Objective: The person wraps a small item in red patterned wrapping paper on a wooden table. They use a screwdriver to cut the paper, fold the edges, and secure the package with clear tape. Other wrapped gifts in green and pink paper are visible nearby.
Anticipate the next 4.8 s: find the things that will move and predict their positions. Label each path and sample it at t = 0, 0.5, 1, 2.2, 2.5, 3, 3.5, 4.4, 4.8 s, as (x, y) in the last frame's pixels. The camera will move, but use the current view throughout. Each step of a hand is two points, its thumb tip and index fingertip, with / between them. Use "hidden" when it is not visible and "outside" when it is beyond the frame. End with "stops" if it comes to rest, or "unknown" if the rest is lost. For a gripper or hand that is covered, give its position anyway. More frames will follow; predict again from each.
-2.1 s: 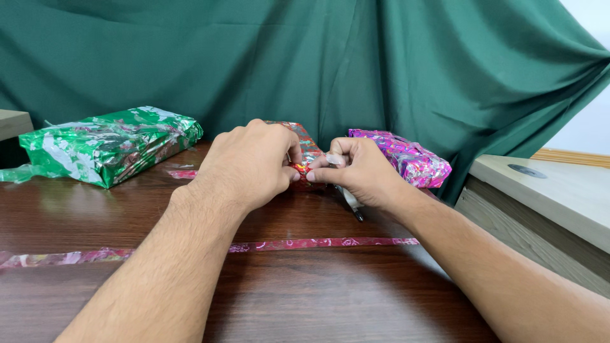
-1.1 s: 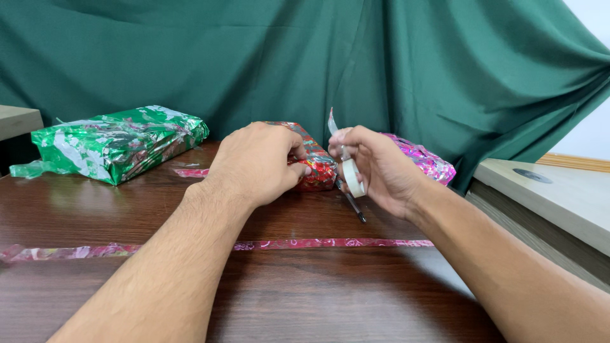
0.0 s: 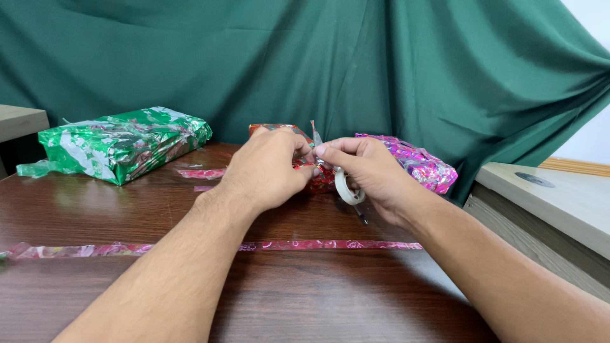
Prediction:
roll of clear tape: (349, 187) (344, 191) (354, 183) (348, 188) (349, 189) (353, 180) (359, 176) (363, 165) (363, 151)
left hand: (310, 169)/(306, 158) (313, 171)/(305, 151) (319, 173)/(312, 165) (318, 176)/(306, 149) (319, 177)/(310, 152) (320, 179)/(308, 146) (319, 175)/(308, 138) (314, 174)/(312, 159) (315, 174)/(313, 162)
right hand: (319, 151)/(314, 160) (316, 158)/(313, 153) (327, 145)/(320, 149) (320, 151)/(320, 153) (312, 156)/(311, 165) (314, 158)/(319, 157) (313, 159)/(324, 156) (343, 155)/(339, 141) (350, 126)/(346, 143)

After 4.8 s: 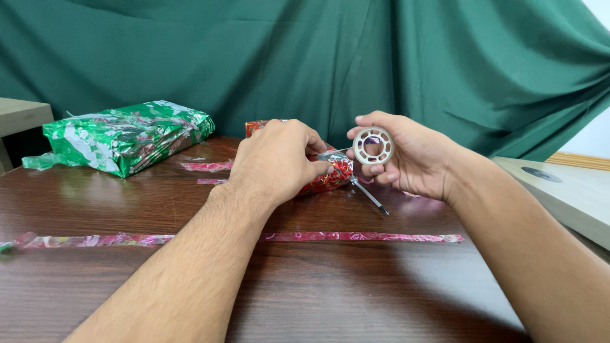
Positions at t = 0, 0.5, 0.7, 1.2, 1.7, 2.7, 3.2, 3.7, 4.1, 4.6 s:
roll of clear tape: (373, 146) (370, 175) (371, 182) (366, 191) (362, 194) (355, 197) (354, 198) (351, 194) (350, 194) (355, 193)
left hand: (324, 169)/(322, 157) (325, 167)/(322, 163) (326, 167)/(323, 163) (323, 168)/(326, 161) (320, 167)/(328, 161) (322, 166)/(327, 163) (320, 165)/(329, 160) (309, 203)/(330, 157) (301, 206)/(331, 158) (320, 199)/(329, 155)
right hand: (359, 120)/(354, 137) (355, 148)/(346, 165) (351, 157)/(342, 173) (345, 170)/(338, 180) (341, 172)/(333, 181) (333, 174)/(335, 187) (321, 200)/(336, 186) (330, 198)/(341, 180) (328, 195)/(339, 186) (333, 183)/(341, 167)

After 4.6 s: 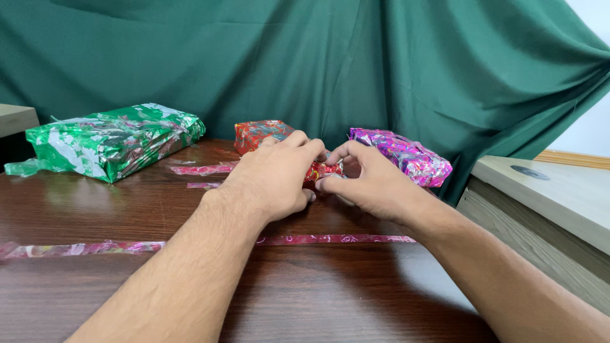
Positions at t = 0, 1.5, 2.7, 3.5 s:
roll of clear tape: (343, 193) (338, 194) (336, 197) (316, 188)
left hand: (308, 200)/(317, 157) (311, 181)/(313, 161) (281, 205)/(319, 152) (296, 160)/(307, 140)
right hand: (321, 184)/(329, 168) (327, 200)/(325, 181) (327, 164)/(332, 161) (312, 183)/(321, 147)

